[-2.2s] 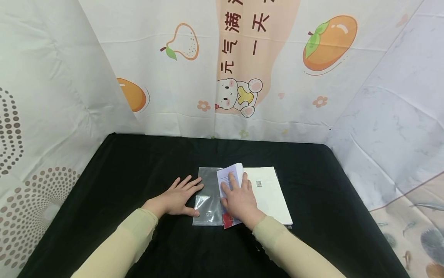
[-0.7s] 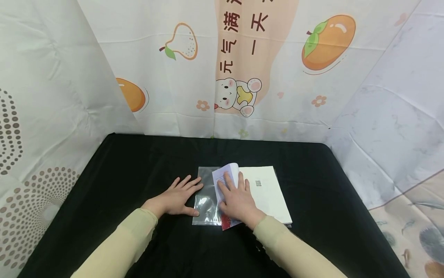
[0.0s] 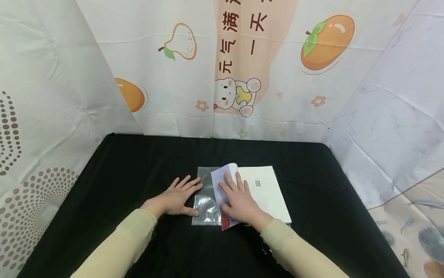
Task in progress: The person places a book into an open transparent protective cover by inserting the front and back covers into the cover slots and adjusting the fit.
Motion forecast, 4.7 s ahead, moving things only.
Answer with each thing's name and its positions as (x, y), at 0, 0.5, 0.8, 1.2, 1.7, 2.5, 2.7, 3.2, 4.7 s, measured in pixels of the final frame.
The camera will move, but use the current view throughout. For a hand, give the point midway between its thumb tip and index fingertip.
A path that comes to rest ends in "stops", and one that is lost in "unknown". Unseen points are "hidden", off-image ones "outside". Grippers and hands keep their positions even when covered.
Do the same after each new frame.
right hand: (224, 195) (224, 200) (227, 207) (230, 210) (232, 210) (233, 209) (234, 208) stops

